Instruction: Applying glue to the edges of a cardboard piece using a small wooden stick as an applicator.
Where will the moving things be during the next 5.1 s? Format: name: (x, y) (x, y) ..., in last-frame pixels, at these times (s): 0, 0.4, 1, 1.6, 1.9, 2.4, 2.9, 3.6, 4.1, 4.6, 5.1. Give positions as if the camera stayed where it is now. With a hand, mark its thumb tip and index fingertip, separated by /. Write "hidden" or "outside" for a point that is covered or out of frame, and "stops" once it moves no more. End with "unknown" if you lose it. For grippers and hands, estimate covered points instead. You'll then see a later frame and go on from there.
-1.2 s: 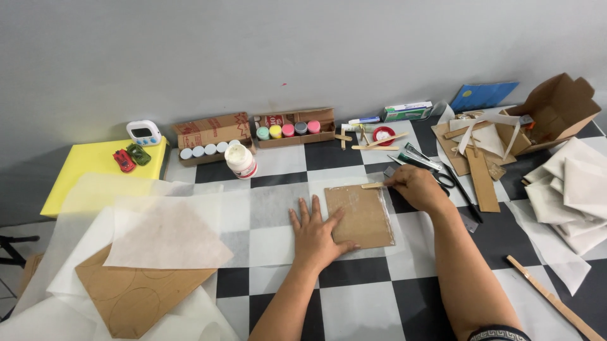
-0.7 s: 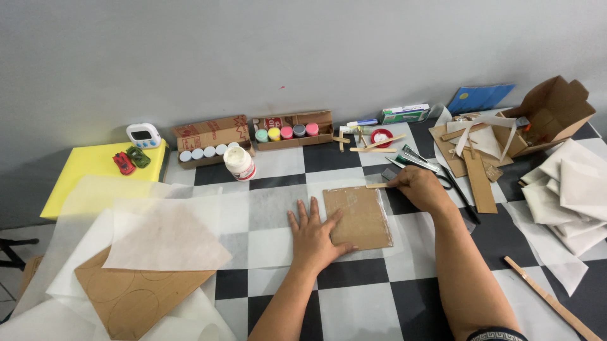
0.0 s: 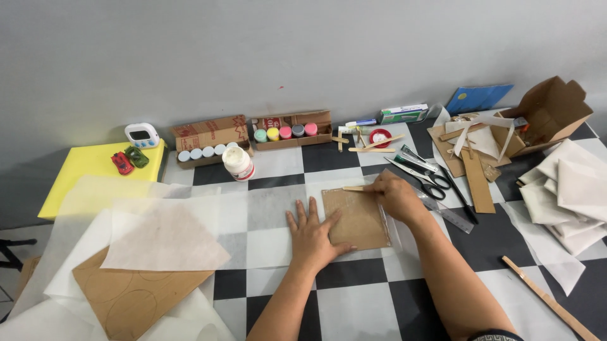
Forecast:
small wooden glue applicator stick: (356, 189) (357, 189) (366, 188) (375, 188) (379, 185) (377, 184) (304, 154) (253, 148) (355, 185) (355, 193) (350, 197)
left hand: (355, 248)/(339, 212) (356, 248)/(339, 212) (356, 247)/(338, 212) (354, 248)/(337, 212) (354, 248)/(337, 212) (352, 248)/(337, 212) (357, 247)/(337, 212) (352, 246)/(337, 204) (349, 234)/(341, 213) (353, 230)/(352, 237) (344, 232)/(349, 234)
right hand: (379, 196)/(367, 191) (382, 193)/(368, 191) (387, 192)/(378, 188) (395, 191)/(388, 189) (400, 189)/(390, 184) (398, 189)/(389, 185) (322, 155)/(313, 152) (263, 142)/(262, 135) (369, 185)/(368, 177) (372, 202)/(365, 196) (365, 210)/(360, 207)

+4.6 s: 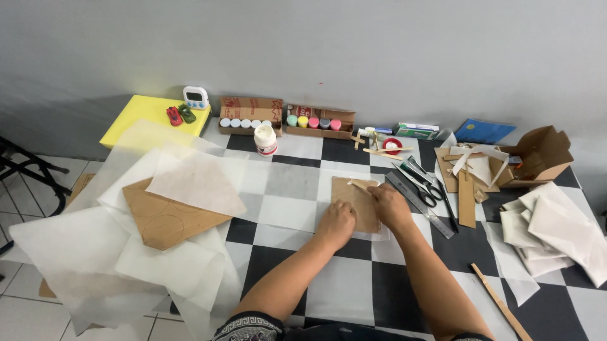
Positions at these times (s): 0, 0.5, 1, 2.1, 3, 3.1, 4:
small wooden glue applicator stick: (360, 187) (355, 189) (351, 190) (354, 190) (353, 188) (360, 190) (346, 186)
left hand: (352, 215)/(349, 221) (345, 213)/(348, 217) (345, 214)/(346, 221) (352, 216)/(336, 196) (350, 218)/(320, 185) (350, 217)/(317, 184) (349, 215)/(318, 176)
right hand: (374, 197)/(368, 191) (366, 203)/(362, 200) (360, 202)/(360, 202) (366, 202)/(359, 196) (372, 194)/(361, 190) (380, 195)/(369, 191) (363, 190)/(351, 185)

